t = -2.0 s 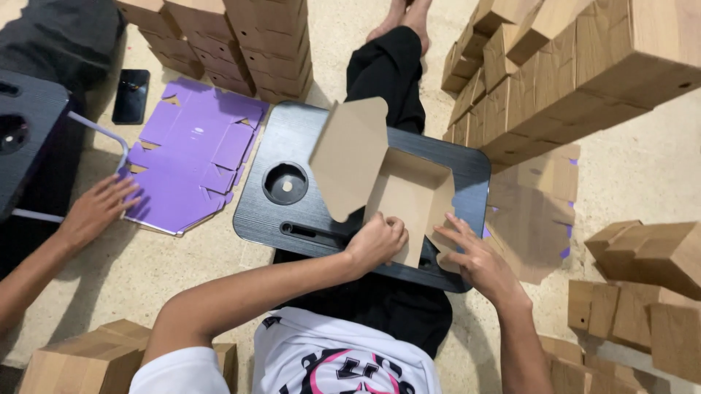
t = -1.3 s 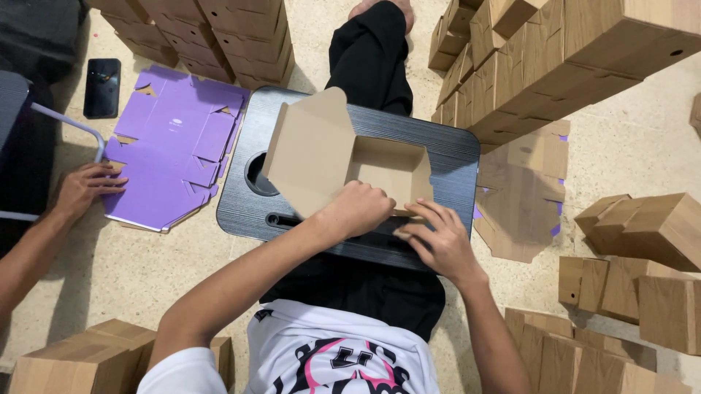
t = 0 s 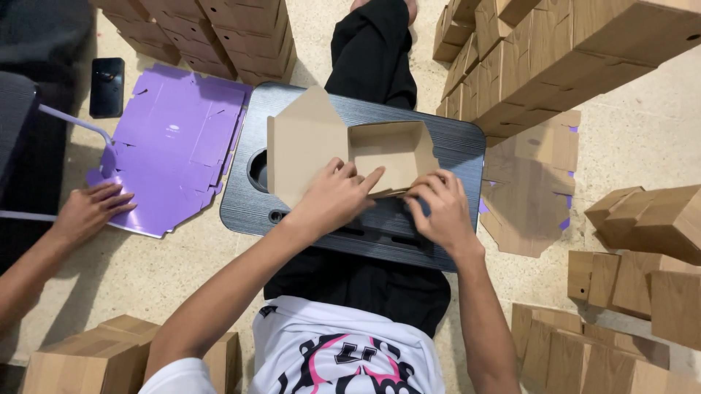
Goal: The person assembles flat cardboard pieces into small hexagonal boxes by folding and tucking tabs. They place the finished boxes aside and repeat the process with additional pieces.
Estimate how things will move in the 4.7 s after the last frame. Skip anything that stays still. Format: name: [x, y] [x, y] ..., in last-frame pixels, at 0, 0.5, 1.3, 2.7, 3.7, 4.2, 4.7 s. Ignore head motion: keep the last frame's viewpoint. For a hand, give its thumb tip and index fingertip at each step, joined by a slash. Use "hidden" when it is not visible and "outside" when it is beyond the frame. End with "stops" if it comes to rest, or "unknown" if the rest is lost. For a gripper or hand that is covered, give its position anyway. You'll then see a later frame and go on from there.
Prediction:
wood-patterned cardboard box: [367, 155] [371, 158] [376, 151] [381, 157] [376, 159] [379, 164] [379, 164]
left hand: [366, 197]/[382, 171] [352, 192]/[351, 196] [381, 197]/[384, 184] [382, 189]/[385, 181] [378, 202]/[381, 193] [383, 201]/[388, 191] [364, 232]/[371, 213]
right hand: [406, 200]/[408, 196] [389, 216]/[393, 215] [401, 198]/[395, 199] [409, 185]/[406, 179] [402, 197]/[401, 192] [398, 203]/[396, 197] [396, 201]/[403, 206]

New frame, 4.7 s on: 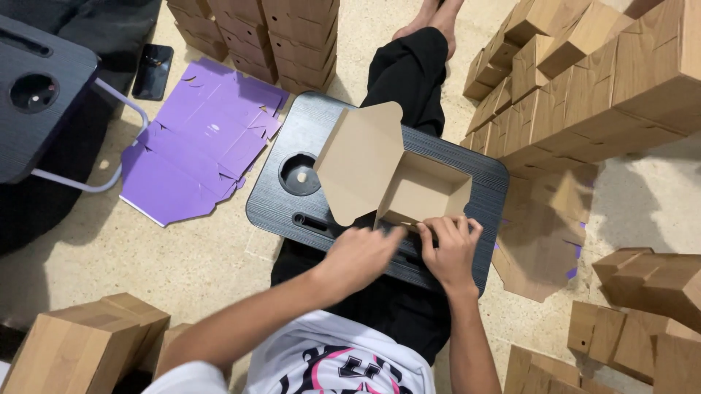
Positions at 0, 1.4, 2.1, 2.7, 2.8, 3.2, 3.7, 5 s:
wood-patterned cardboard box: [407, 186] [390, 193] [391, 193] [411, 190] [412, 190] [413, 192] [414, 191] [414, 219]
left hand: [386, 248]/[395, 231] [381, 232]/[376, 233] [392, 232]/[395, 224] [373, 211]/[374, 177] [371, 205]/[369, 170] [367, 188]/[356, 162] [373, 179]/[362, 148] [376, 220]/[385, 183]
right hand: [420, 223]/[425, 229] [394, 235]/[405, 241] [400, 235]/[400, 234] [390, 252]/[391, 237] [415, 240]/[417, 233] [474, 196]/[488, 181] [482, 192]/[486, 167] [446, 236]/[461, 199]

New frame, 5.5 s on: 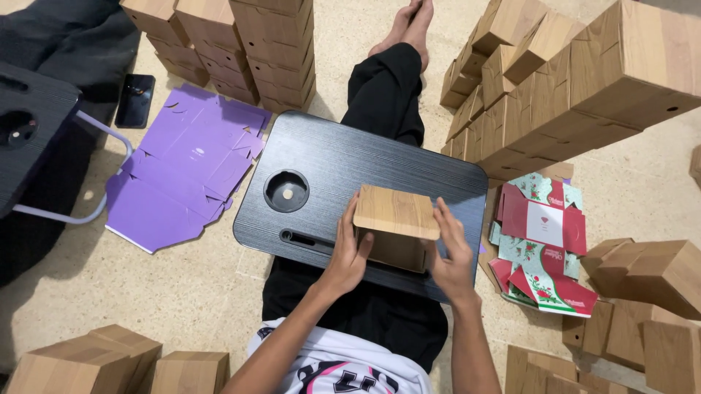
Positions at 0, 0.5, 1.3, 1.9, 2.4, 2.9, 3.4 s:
left hand: [371, 233]/[358, 197] [372, 237]/[360, 200] [368, 248]/[370, 214] [367, 242]/[370, 222] [359, 233]/[368, 219] [368, 230]/[366, 201] [357, 237]/[359, 194]
right hand: [425, 236]/[436, 207] [421, 232]/[434, 212] [417, 252]/[421, 227] [416, 250]/[416, 234] [440, 234]/[439, 203] [432, 208]/[430, 187] [429, 253]/[433, 197]

